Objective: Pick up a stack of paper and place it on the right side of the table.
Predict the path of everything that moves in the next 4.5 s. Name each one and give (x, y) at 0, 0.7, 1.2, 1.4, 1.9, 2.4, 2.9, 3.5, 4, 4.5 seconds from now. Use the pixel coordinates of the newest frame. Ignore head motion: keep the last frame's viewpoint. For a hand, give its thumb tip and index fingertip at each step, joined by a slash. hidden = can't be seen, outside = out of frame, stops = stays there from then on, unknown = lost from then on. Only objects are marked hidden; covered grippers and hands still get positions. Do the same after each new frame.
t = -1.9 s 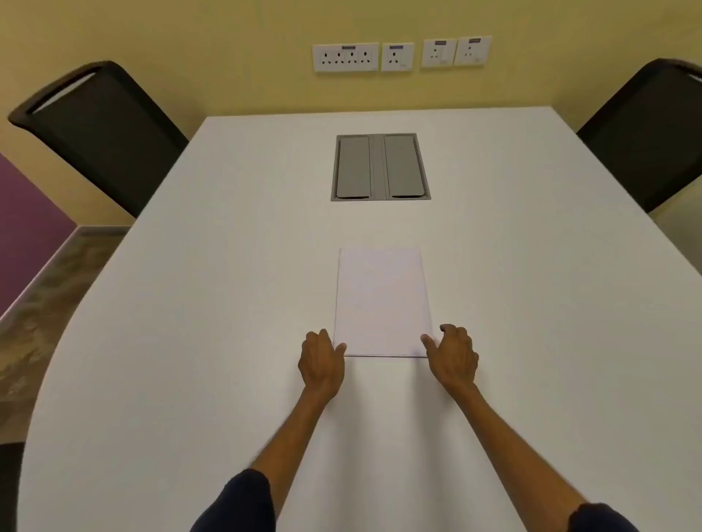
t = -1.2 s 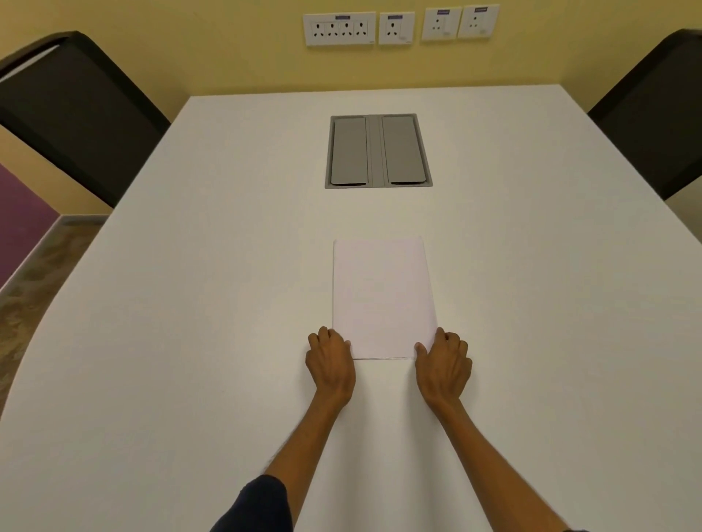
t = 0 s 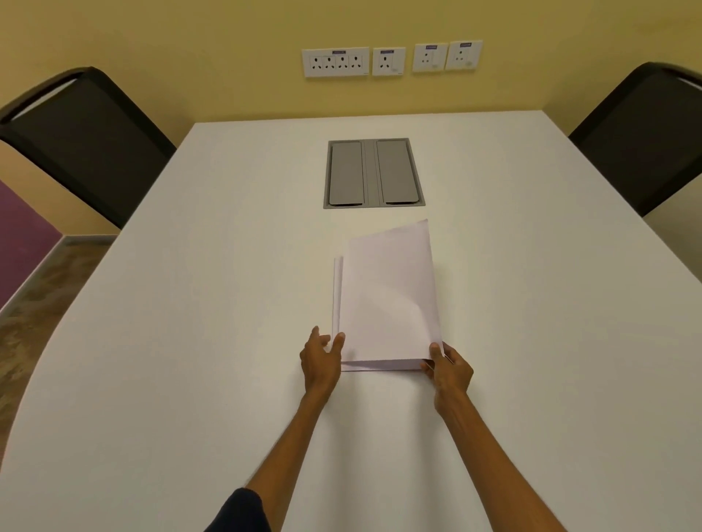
white paper stack: (391, 296) (406, 306) (462, 365) (530, 428) hidden hidden hidden hidden outside outside
left hand: (341, 335)/(317, 330) (352, 347)/(353, 346) (377, 410)/(383, 407) (419, 475)/(424, 471) unknown
right hand: (431, 347)/(434, 346) (463, 379)/(462, 371) (529, 445)/(525, 429) outside/(608, 523) unknown

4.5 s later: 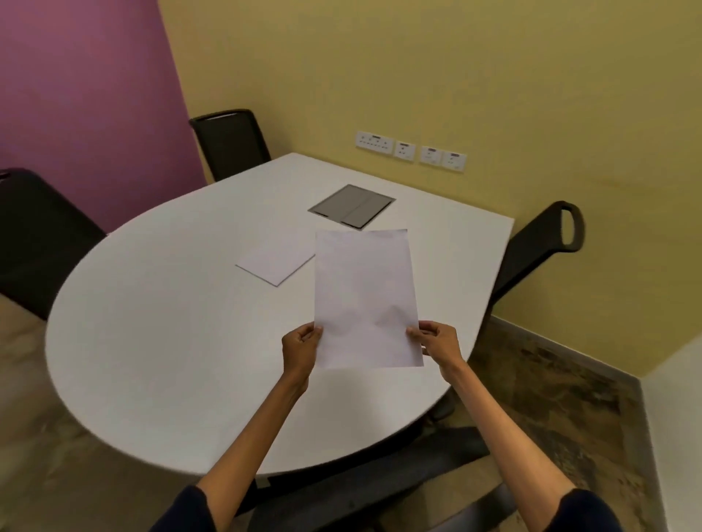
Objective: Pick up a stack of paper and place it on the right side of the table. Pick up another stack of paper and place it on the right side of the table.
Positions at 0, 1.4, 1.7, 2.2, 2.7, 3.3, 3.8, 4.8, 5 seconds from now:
white paper stack: (365, 296) (332, 366) stops
left hand: (320, 331)/(323, 327) (301, 389)/(284, 380) (318, 404)/(299, 357) (311, 406)/(296, 359) (305, 401)/(290, 353) (294, 356)/(267, 332) (170, 388)/(134, 360) (94, 305)/(79, 284) (120, 283)/(109, 265)
right hand: (408, 331)/(409, 326) (367, 374)/(381, 364) (362, 380)/(351, 335) (362, 381)/(349, 336) (366, 378)/(352, 327) (342, 317)/(342, 309) (247, 333)/(263, 311) (178, 291)/(199, 287) (197, 275)/(216, 274)

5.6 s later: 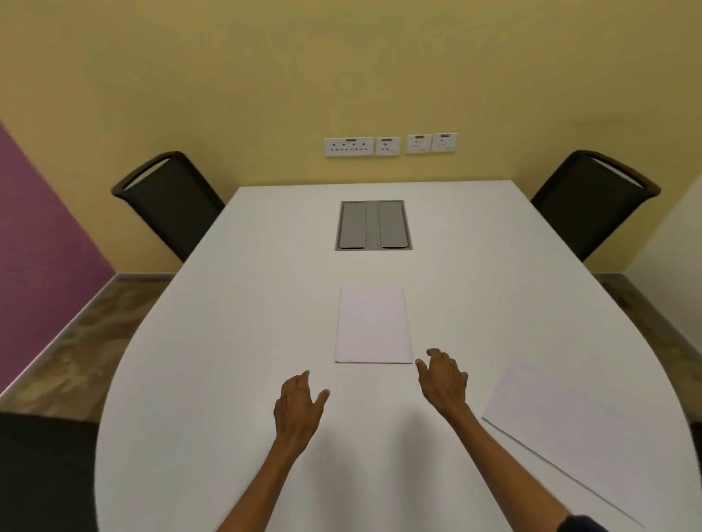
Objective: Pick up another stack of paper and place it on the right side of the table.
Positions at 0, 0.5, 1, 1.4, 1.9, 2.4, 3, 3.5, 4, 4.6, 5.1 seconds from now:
white paper stack: (373, 322) (373, 322) (373, 322) (372, 322) (373, 321) (369, 312) (388, 301) (540, 347) outside outside outside
left hand: (324, 389)/(304, 371) (339, 358)/(316, 346) (355, 343)/(334, 335) (356, 341)/(335, 331) (341, 336)/(339, 337) (340, 334)/(333, 338) (345, 333)/(342, 332) (466, 389)/(464, 380) outside outside outside
right hand: (422, 361)/(430, 354) (398, 347)/(413, 340) (393, 344)/(407, 340) (392, 345)/(404, 335) (406, 340)/(407, 338) (404, 334)/(408, 334) (435, 340)/(439, 340) (648, 489)/(653, 480) outside unknown

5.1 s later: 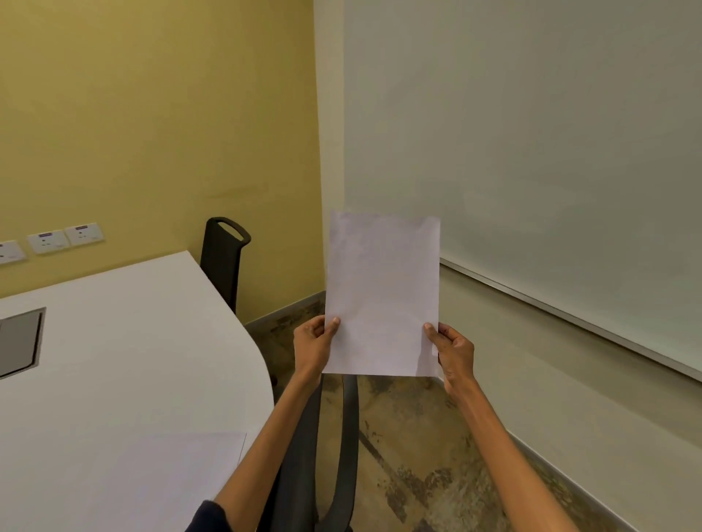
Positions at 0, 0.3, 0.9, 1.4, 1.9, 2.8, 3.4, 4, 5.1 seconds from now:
white paper stack: (383, 296) (375, 267) (351, 232) (295, 206) (251, 197) (166, 213) (153, 258) (162, 281) (161, 284)
left hand: (338, 320)/(340, 320) (346, 289)/(345, 288) (334, 253)/(331, 253) (286, 223)/(286, 223) (244, 214)/(243, 218) (171, 233)/(172, 236) (166, 275)/(169, 278) (179, 294)/(184, 293) (177, 298)/(157, 305)
right hand: (425, 326)/(428, 323) (411, 289)/(412, 288) (378, 242)/(380, 241) (318, 214)/(317, 215) (268, 202)/(269, 204) (177, 216)/(176, 218) (161, 258)/(162, 258) (170, 278)/(169, 278) (172, 278)/(156, 284)

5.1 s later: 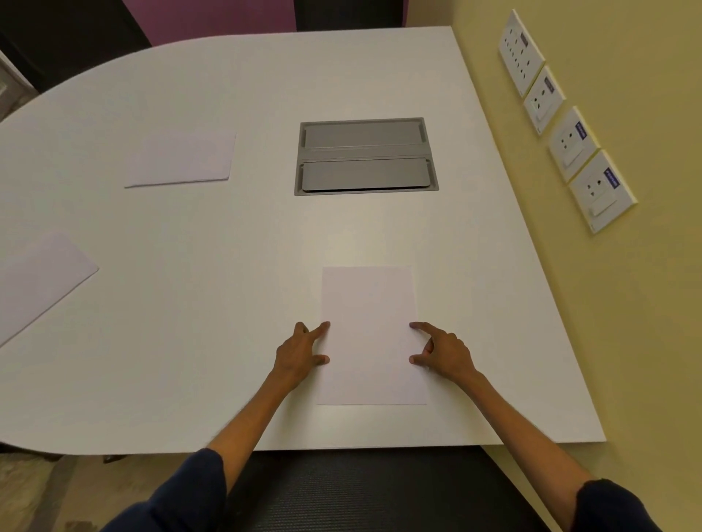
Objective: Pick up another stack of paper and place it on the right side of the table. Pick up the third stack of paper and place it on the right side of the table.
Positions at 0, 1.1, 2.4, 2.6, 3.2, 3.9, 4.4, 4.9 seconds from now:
left hand: (327, 355)/(324, 320) (271, 319)/(238, 284) outside outside outside outside outside outside
right hand: (411, 361)/(410, 328) (355, 296)/(366, 276) outside outside outside outside outside outside

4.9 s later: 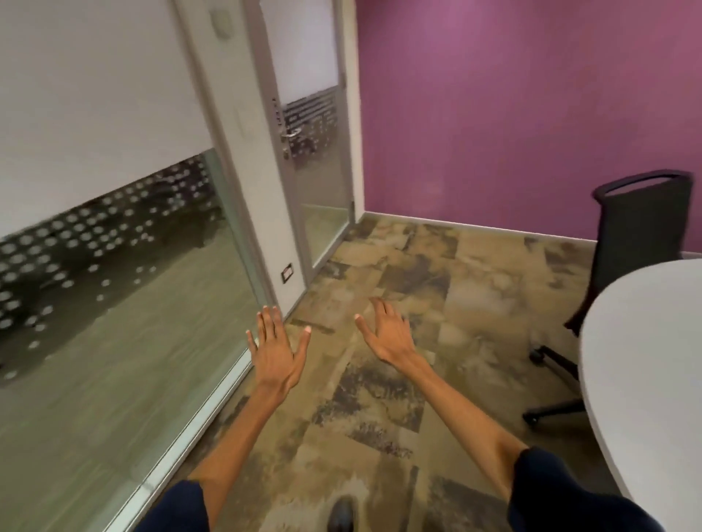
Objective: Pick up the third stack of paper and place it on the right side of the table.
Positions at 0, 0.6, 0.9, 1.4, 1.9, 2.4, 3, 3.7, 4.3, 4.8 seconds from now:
left hand: (306, 327)/(272, 308) (411, 241)/(396, 227) (495, 244)/(484, 226) (641, 254)/(635, 233) outside outside outside outside outside outside
right hand: (358, 315)/(372, 298) (456, 249)/(475, 249) (537, 254)/(557, 260) outside outside outside outside outside outside outside

